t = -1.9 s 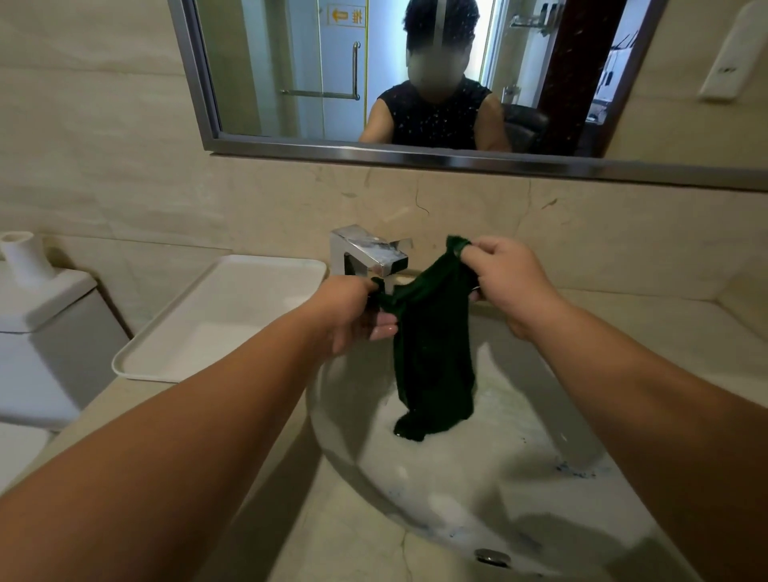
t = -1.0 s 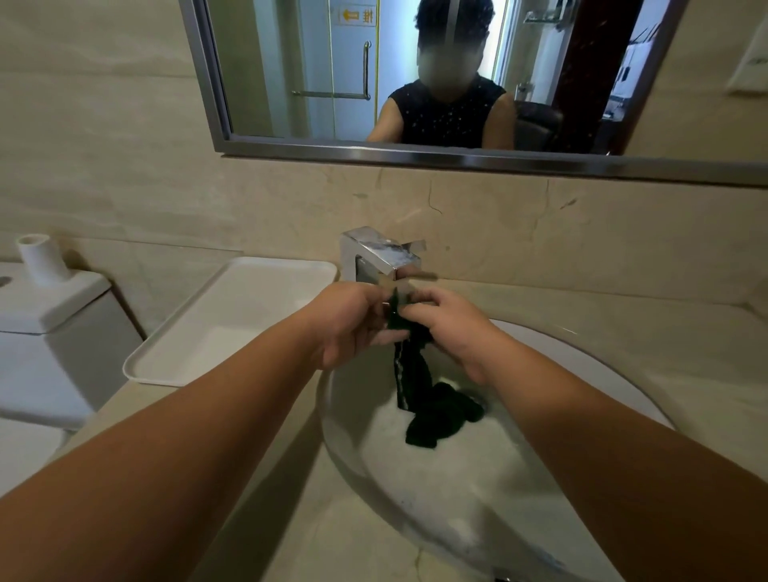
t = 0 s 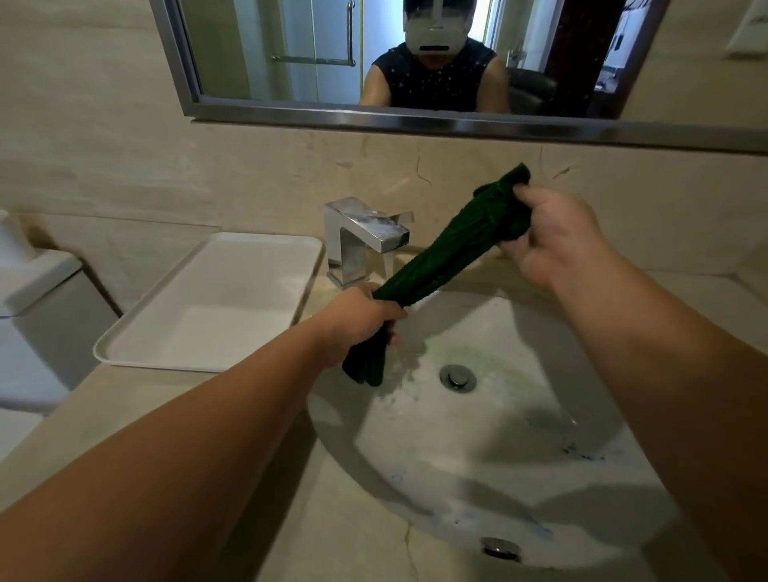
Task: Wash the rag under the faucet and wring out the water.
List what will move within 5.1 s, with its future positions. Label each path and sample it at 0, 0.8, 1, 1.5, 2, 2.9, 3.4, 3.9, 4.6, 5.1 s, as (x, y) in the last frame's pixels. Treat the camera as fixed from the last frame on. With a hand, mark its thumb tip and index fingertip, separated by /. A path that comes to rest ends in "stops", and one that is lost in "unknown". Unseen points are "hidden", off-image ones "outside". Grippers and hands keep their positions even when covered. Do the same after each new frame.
dark green rag: (438, 264) (414, 312) (423, 298) (507, 318) (539, 391) (525, 460) (491, 402) (399, 324) (393, 316) (427, 263)
left hand: (402, 316)/(398, 310) (420, 286)/(425, 286) (444, 316)/(439, 307) (498, 301)/(502, 341) (540, 405)/(562, 385) (559, 478)/(565, 463) (493, 409)/(497, 361) (393, 356)/(396, 332) (406, 272)/(407, 269) (409, 300)/(403, 312)
right hand: (510, 196)/(501, 197) (425, 288)/(417, 282) (440, 267)/(435, 264) (549, 285)/(543, 275) (598, 432)/(543, 321) (590, 458)/(606, 466) (504, 436)/(510, 432) (404, 351)/(404, 313) (411, 286)/(405, 283) (459, 243)/(465, 237)

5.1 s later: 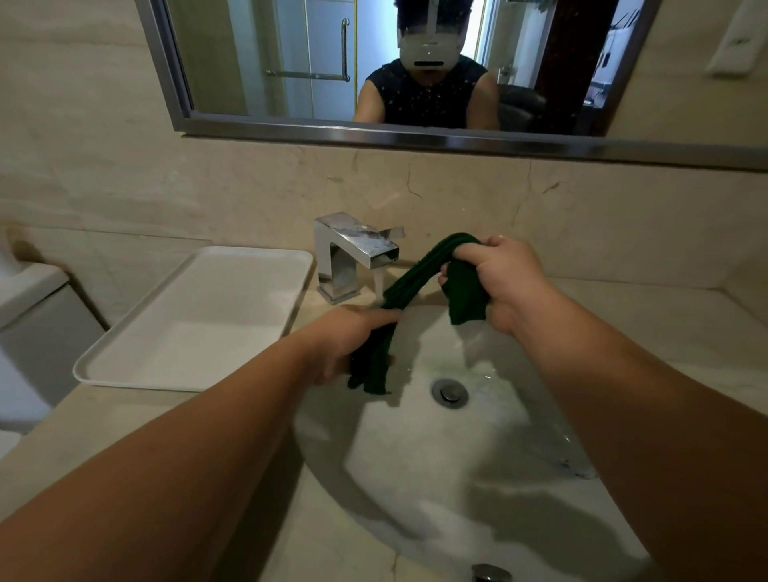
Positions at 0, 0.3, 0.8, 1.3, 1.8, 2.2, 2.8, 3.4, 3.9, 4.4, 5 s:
dark green rag: (418, 278) (392, 336) (381, 332) (378, 325) (369, 343) (387, 319) (422, 311) (403, 320) (398, 334) (386, 351) (397, 344)
left hand: (399, 315)/(394, 328) (393, 266)/(425, 304) (404, 328)/(403, 330) (388, 362)/(381, 359) (382, 356)/(372, 365) (407, 342)/(394, 342) (412, 312)/(402, 311) (394, 276)/(390, 305) (396, 364)/(400, 332) (396, 355)/(394, 363) (388, 305)/(395, 318)
right hand: (449, 259)/(455, 252) (409, 307)/(393, 301) (392, 280)/(378, 300) (378, 264)/(370, 267) (360, 275)/(365, 282) (385, 246)/(374, 261) (445, 283)/(442, 291) (412, 299)/(404, 307) (398, 289)/(393, 299) (380, 286)/(374, 293) (434, 301)/(430, 311)

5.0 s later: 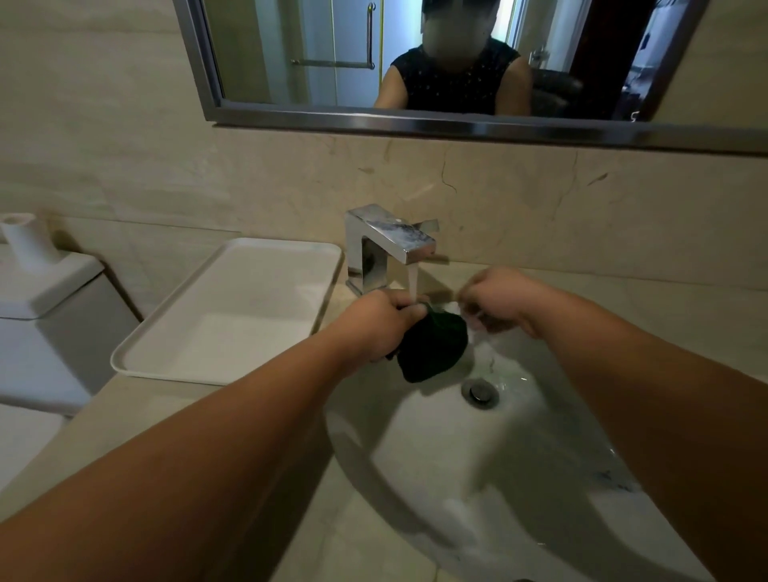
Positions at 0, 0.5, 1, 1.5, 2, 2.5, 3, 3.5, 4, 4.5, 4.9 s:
dark green rag: (430, 343) (443, 336) (530, 369) (558, 395) (564, 436) (554, 376) (587, 422) (579, 408) (595, 408) (593, 362) (569, 364)
left hand: (422, 302)/(428, 316) (429, 293)/(434, 296) (537, 345)/(505, 330) (458, 407)/(449, 408) (545, 359)/(512, 414) (585, 360)/(576, 359) (552, 411)/(578, 375) (580, 414)/(580, 426) (580, 435)/(576, 412) (578, 367)/(564, 362) (594, 377)/(612, 407)
right hand: (468, 299)/(463, 309) (433, 239)/(421, 230) (553, 339)/(538, 322) (657, 378)/(661, 370) (645, 314)/(641, 326) (601, 412)/(567, 305) (589, 435)/(572, 439) (627, 441)/(579, 332) (621, 445)/(620, 435) (599, 383)/(588, 368) (608, 371)/(582, 303)

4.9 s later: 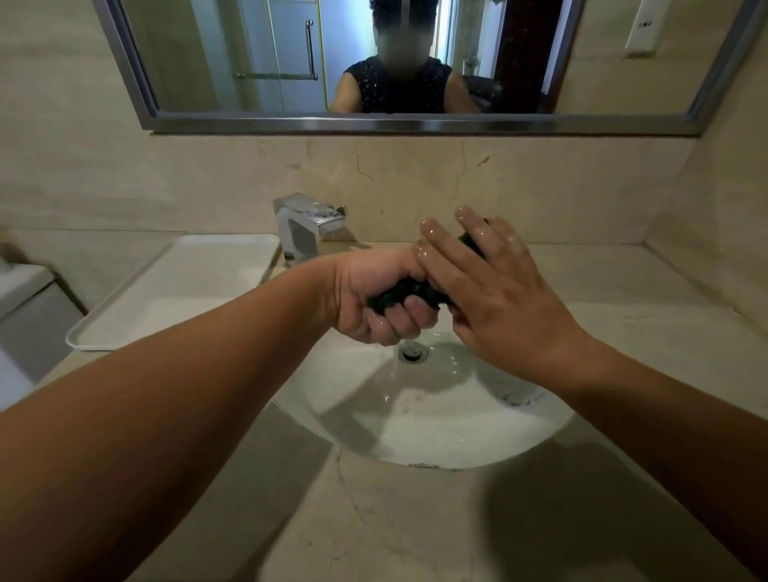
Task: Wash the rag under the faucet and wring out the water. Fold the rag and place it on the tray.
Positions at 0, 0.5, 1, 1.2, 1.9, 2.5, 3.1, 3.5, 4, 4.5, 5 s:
dark green rag: (426, 288) (463, 295) (456, 306) (460, 313) (402, 319) (431, 330) (429, 354) (423, 335) (381, 328) (230, 328) (165, 312)
left hand: (445, 296)/(450, 311) (444, 314)/(432, 317) (440, 297)/(439, 284) (432, 313)/(446, 291) (424, 340)/(414, 335) (409, 313)/(422, 288) (415, 331)/(417, 321) (405, 348)/(403, 325) (365, 352)/(356, 318) (187, 304)/(194, 331) (6, 247)/(51, 277)
right hand: (461, 295)/(425, 239) (469, 293)/(477, 290) (451, 344)/(461, 328) (442, 326)/(436, 310) (423, 296)/(405, 268) (437, 339)/(445, 344) (416, 370)/(434, 372) (415, 326)/(420, 320) (391, 327)/(376, 320) (245, 284)/(233, 290) (161, 286)/(144, 259)

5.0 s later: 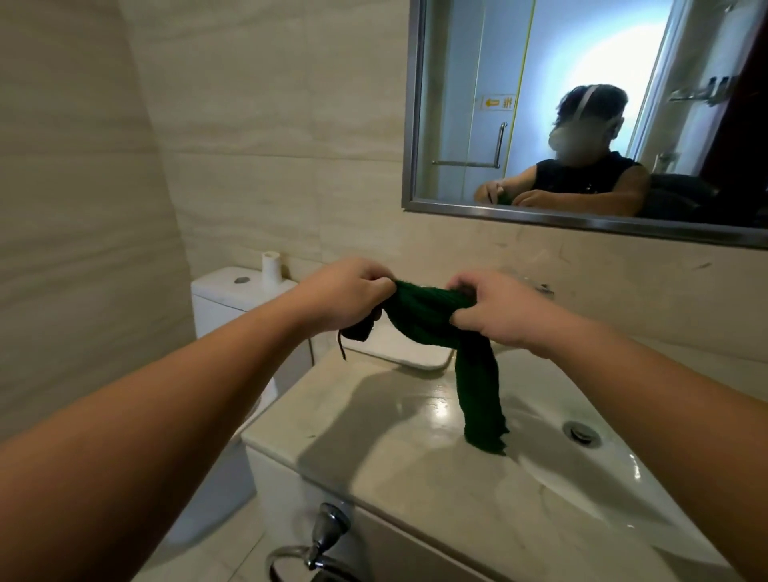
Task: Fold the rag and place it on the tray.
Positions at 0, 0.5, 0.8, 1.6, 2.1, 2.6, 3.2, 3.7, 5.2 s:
dark green rag: (450, 336) (412, 352) (413, 373) (414, 396) (399, 264) (388, 420) (398, 471) (378, 434) (404, 395)
left hand: (390, 280)/(399, 300) (400, 274)/(394, 302) (387, 334)/(377, 328) (317, 377)/(329, 375) (321, 205)/(319, 198) (288, 449)/(303, 452) (293, 498)/(289, 505) (288, 404)/(276, 412) (320, 339)/(318, 330)
right hand: (450, 319)/(441, 300) (398, 288)/(395, 284) (422, 341)/(404, 318) (461, 368)/(472, 356) (483, 188)/(480, 191) (488, 476)/(478, 482) (482, 462)/(479, 472) (418, 369)/(413, 367) (457, 306)/(454, 305)

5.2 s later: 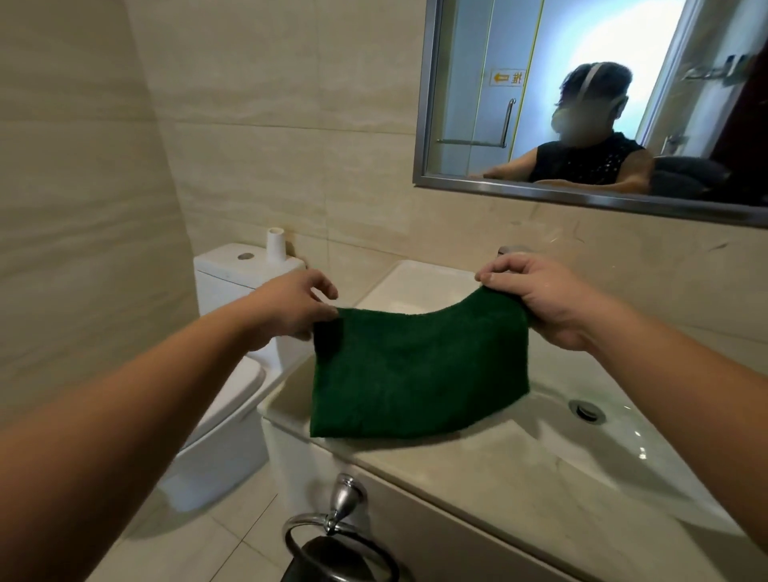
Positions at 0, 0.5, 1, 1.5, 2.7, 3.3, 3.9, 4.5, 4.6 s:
dark green rag: (422, 370) (411, 387) (398, 366) (466, 352) (423, 384) (426, 390) (419, 376) (424, 379) (423, 357)
left hand: (336, 313)/(334, 304) (485, 328)/(446, 347) (407, 334)/(421, 328) (366, 324)/(360, 318) (358, 349)/(354, 352) (370, 395)/(375, 389) (375, 348)/(370, 343) (384, 368)/(380, 367) (384, 337)/(384, 336)
right hand: (478, 281)/(475, 280) (458, 309)/(435, 295) (460, 298)/(461, 300) (483, 248)/(487, 259) (471, 346)/(478, 354) (477, 394)/(467, 396) (458, 352)/(468, 353) (464, 384)/(476, 371) (462, 365)/(470, 354)

